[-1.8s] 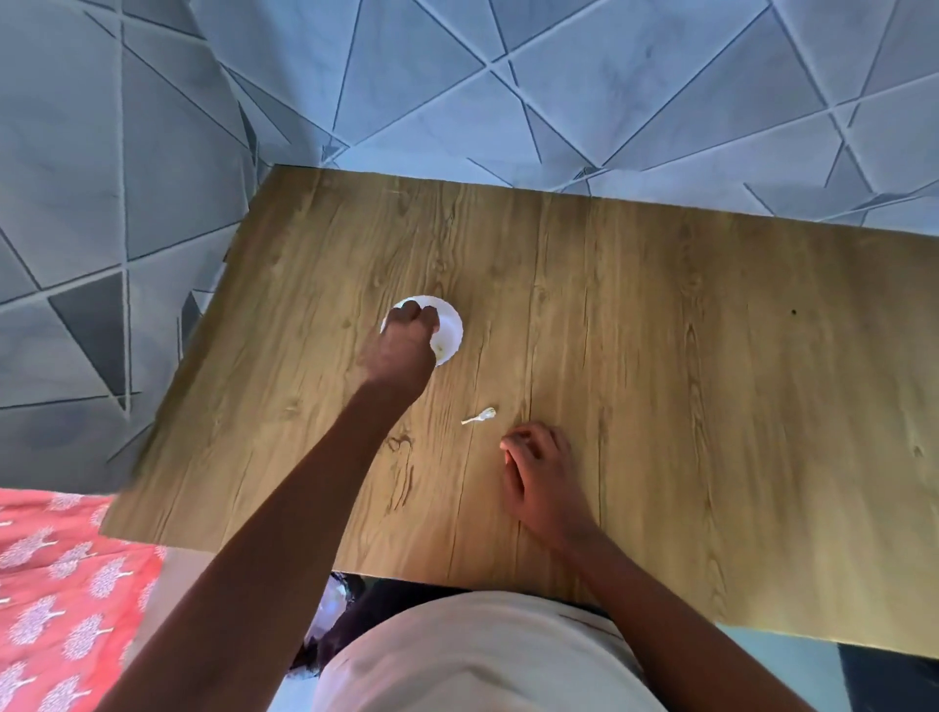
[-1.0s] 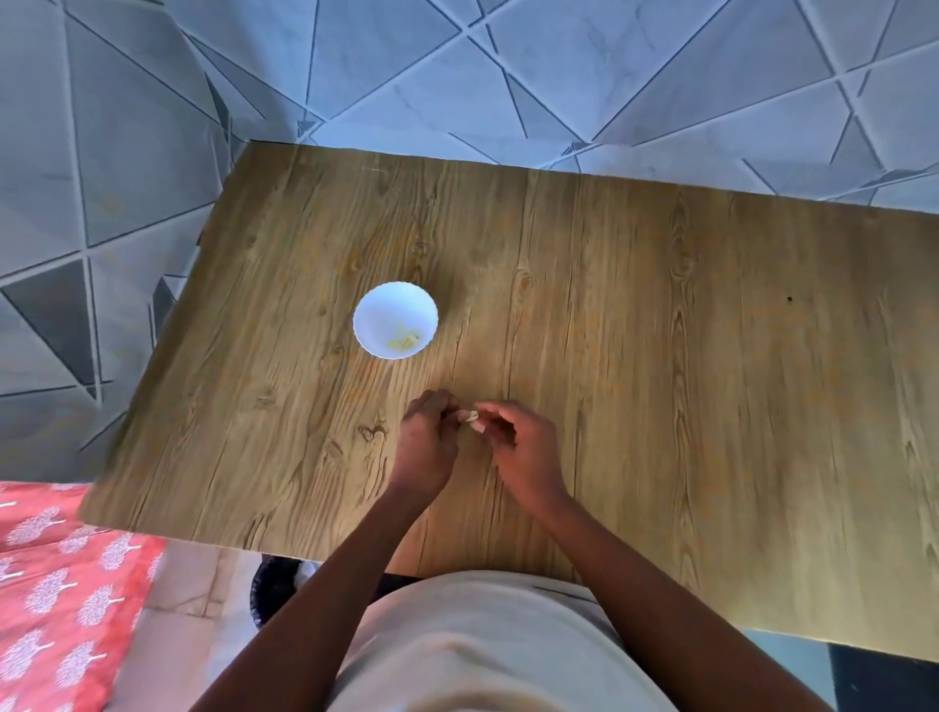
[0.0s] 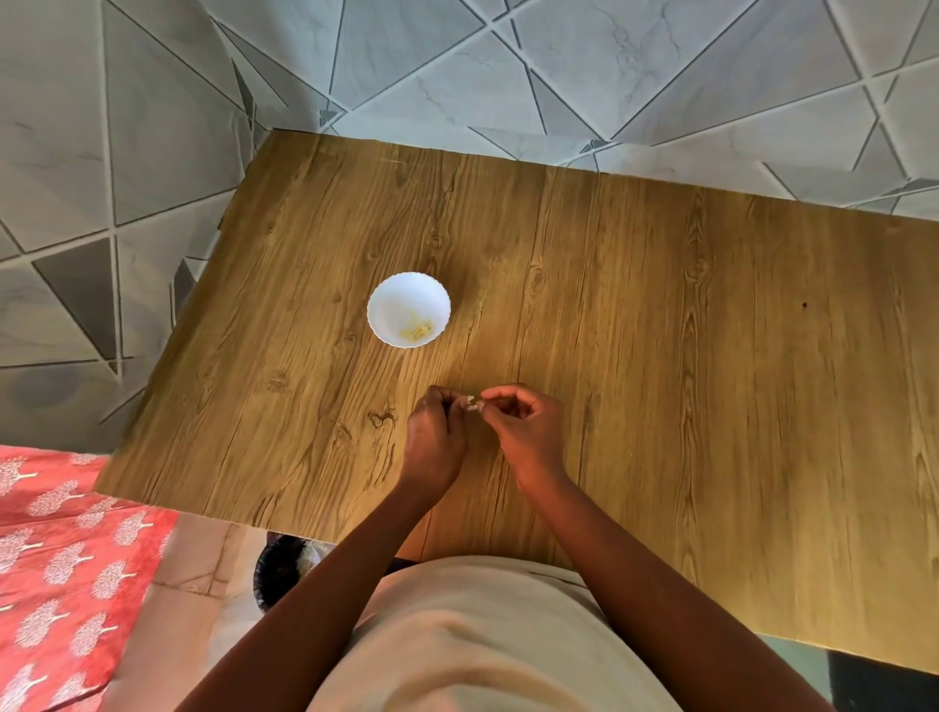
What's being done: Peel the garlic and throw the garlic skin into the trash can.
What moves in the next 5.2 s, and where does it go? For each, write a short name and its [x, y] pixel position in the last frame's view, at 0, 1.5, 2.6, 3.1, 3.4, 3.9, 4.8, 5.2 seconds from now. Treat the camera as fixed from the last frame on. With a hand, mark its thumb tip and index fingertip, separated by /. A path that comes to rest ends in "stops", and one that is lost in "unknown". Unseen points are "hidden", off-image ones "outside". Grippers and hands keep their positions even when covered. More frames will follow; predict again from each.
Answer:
small garlic clove: [474, 404] [474, 440] [471, 446] [475, 452] hidden hidden [488, 450] [474, 443]
long-tipped garlic clove: [469, 402] [399, 447] stops
left hand: [454, 400]/[458, 405] [448, 447]/[468, 435] [463, 453]/[464, 451] [469, 457]/[469, 450] [453, 466]/[458, 455] [450, 469]/[454, 450] [473, 454]/[484, 450] [451, 462]/[475, 451]
right hand: [480, 406]/[484, 395] [490, 435]/[477, 437] [514, 444]/[496, 447] [479, 448]/[472, 446] [500, 459]/[486, 446] [503, 481]/[495, 464] [498, 446]/[493, 452] [492, 441]/[491, 442]

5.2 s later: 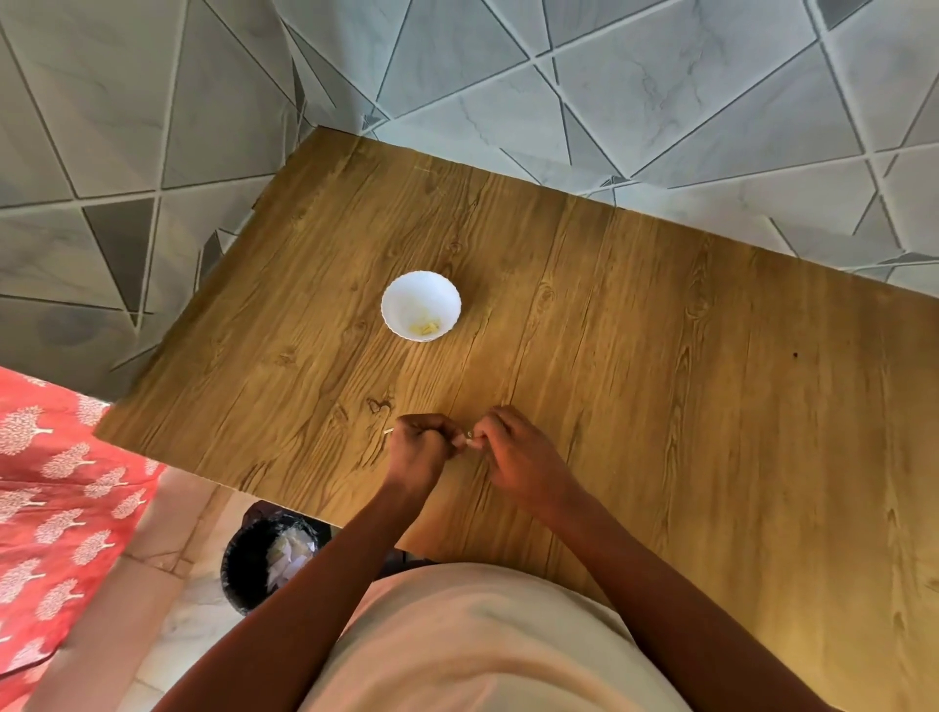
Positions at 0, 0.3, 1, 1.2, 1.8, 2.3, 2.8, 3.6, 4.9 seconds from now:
small garlic clove: [465, 437] [462, 433] [465, 436] [464, 436] [464, 437] [470, 438] [473, 412] [474, 402] [474, 402]
left hand: [441, 453]/[465, 445] [440, 444]/[457, 437] [446, 444]/[462, 437] [441, 447]/[459, 438] [434, 449]/[457, 447] [455, 445]/[457, 443] [451, 453]/[458, 450] [457, 435]/[462, 435] [457, 455]/[461, 449]
right hand: [483, 439]/[482, 439] [483, 442]/[477, 445] [477, 437]/[469, 436] [468, 439]/[465, 432] [474, 438]/[471, 436] [478, 442]/[475, 436] [481, 411]/[473, 411] [469, 436]/[466, 425] [484, 441]/[482, 438]

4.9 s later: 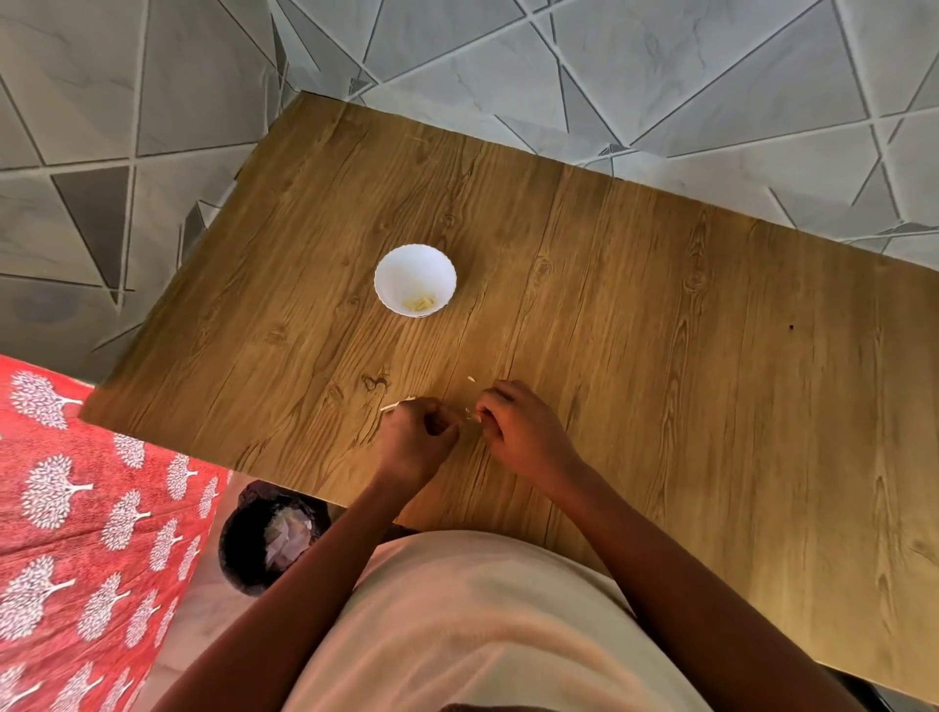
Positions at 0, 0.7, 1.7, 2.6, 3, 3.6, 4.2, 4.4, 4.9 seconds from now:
bits of garlic skin: [485, 431] [485, 431] [485, 431] [466, 450] [438, 452] [394, 455] [392, 464] [391, 463] [412, 455]
left hand: [454, 431]/[459, 425] [440, 429]/[453, 417] [441, 444]/[454, 432] [434, 430]/[440, 426] [430, 391]/[481, 383] [390, 400]/[433, 386] [388, 408]/[433, 395] [389, 408]/[433, 395] [411, 400]/[460, 391]
right hand: [482, 417]/[480, 414] [489, 440]/[478, 426] [515, 440]/[491, 407] [478, 450]/[459, 445] [432, 432]/[420, 431] [500, 430]/[486, 419] [467, 449]/[461, 451] [465, 444]/[460, 450] [421, 443]/[414, 443]

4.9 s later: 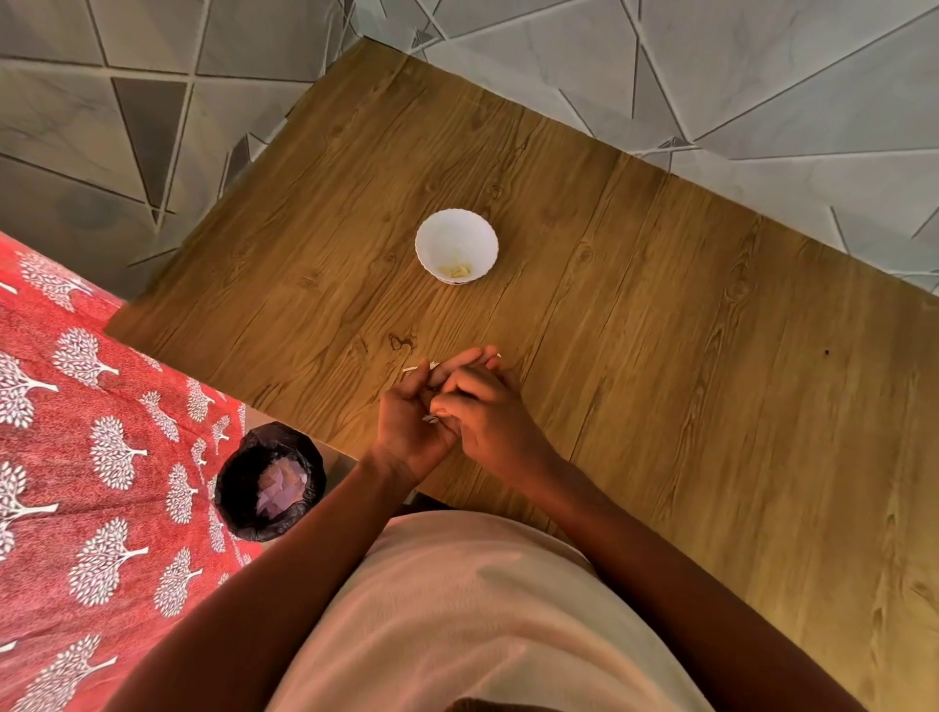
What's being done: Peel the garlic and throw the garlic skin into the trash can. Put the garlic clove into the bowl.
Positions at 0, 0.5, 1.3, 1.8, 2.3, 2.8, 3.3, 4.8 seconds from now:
bits of garlic skin: [431, 418] [405, 412] [369, 433] [342, 480] [226, 518] hidden hidden hidden
left hand: [437, 364]/[489, 363] [412, 359]/[457, 350] [380, 377]/[429, 379] [329, 419]/[377, 397] [196, 480]/[233, 449] [238, 492]/[256, 472] [234, 487]/[258, 473] [197, 494]/[208, 485]
right hand: [444, 407]/[436, 407] [504, 411]/[497, 403] [489, 455]/[478, 434] [414, 429]/[405, 430] [227, 485]/[215, 486] [248, 493]/[248, 492] [253, 486]/[253, 476] [215, 474]/[211, 472]

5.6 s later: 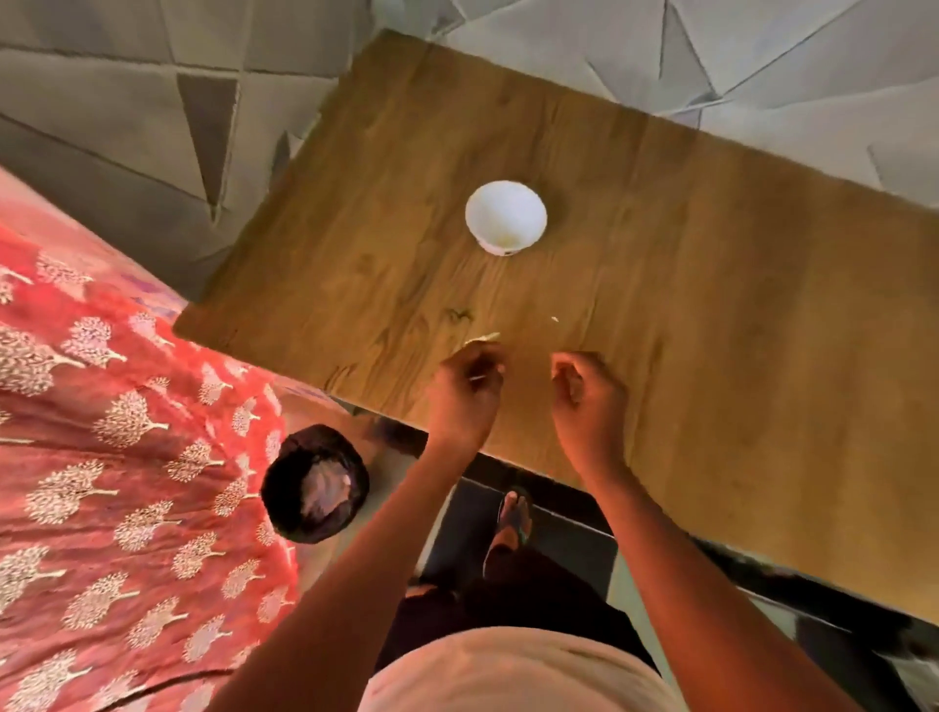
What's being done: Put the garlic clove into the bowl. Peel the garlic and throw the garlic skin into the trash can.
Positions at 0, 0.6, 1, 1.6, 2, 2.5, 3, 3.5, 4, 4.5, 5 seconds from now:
long-tipped garlic clove: [486, 338] [486, 338] [486, 338] [493, 335] [505, 327] [508, 325] [490, 334] [511, 343] [534, 352] [557, 340] [554, 348]
left hand: [489, 377]/[509, 360] [542, 320]/[547, 312] [516, 228]/[532, 205] [483, 347]/[492, 329] [490, 327]/[497, 329] [497, 321]/[503, 328] [491, 340]/[497, 332] [496, 343]/[510, 329] [521, 351]/[526, 344] [540, 338]/[552, 341] [539, 348]/[554, 348]
right hand: [558, 377]/[550, 357] [594, 353]/[590, 334] [592, 348]/[589, 336] [588, 346]/[585, 336] [524, 331]/[520, 313] [511, 326]/[512, 326] [531, 339]/[529, 334] [538, 345]/[532, 335] [539, 349]/[568, 347] [567, 348]/[580, 326] [563, 351]/[556, 344]

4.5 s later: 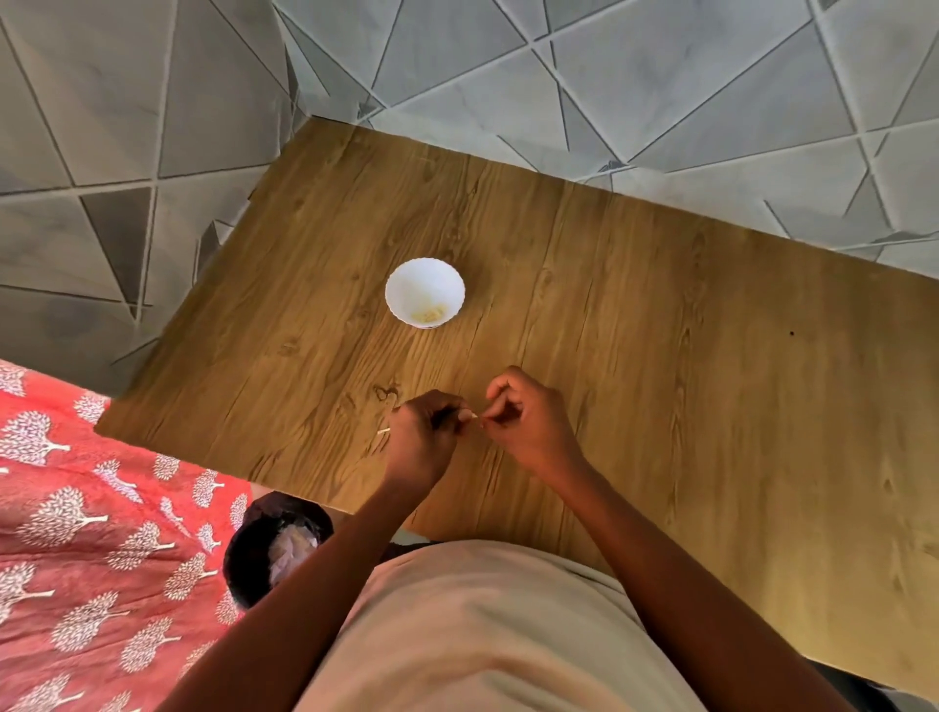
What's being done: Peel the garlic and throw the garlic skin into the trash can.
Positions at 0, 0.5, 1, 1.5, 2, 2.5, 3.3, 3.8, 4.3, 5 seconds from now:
long-tipped garlic clove: [472, 415] [472, 423] [471, 422] [470, 422] [473, 428] [472, 426] [475, 429] [489, 425] stops
left hand: [458, 413]/[468, 417] [459, 423]/[470, 423] [445, 428]/[452, 419] [470, 424]/[473, 417] [456, 433]/[472, 434] [468, 432]/[466, 427] [454, 432]/[473, 438] [468, 444]/[465, 439] [473, 430]/[481, 422] [478, 423]/[480, 415]
right hand: [483, 423]/[491, 402] [481, 425]/[473, 419] [474, 436]/[464, 406] [480, 421]/[476, 423] [490, 431]/[487, 437] [484, 424]/[473, 422] [500, 440]/[487, 430] [498, 426]/[496, 427] [494, 422]/[490, 427] [498, 421]/[490, 421]

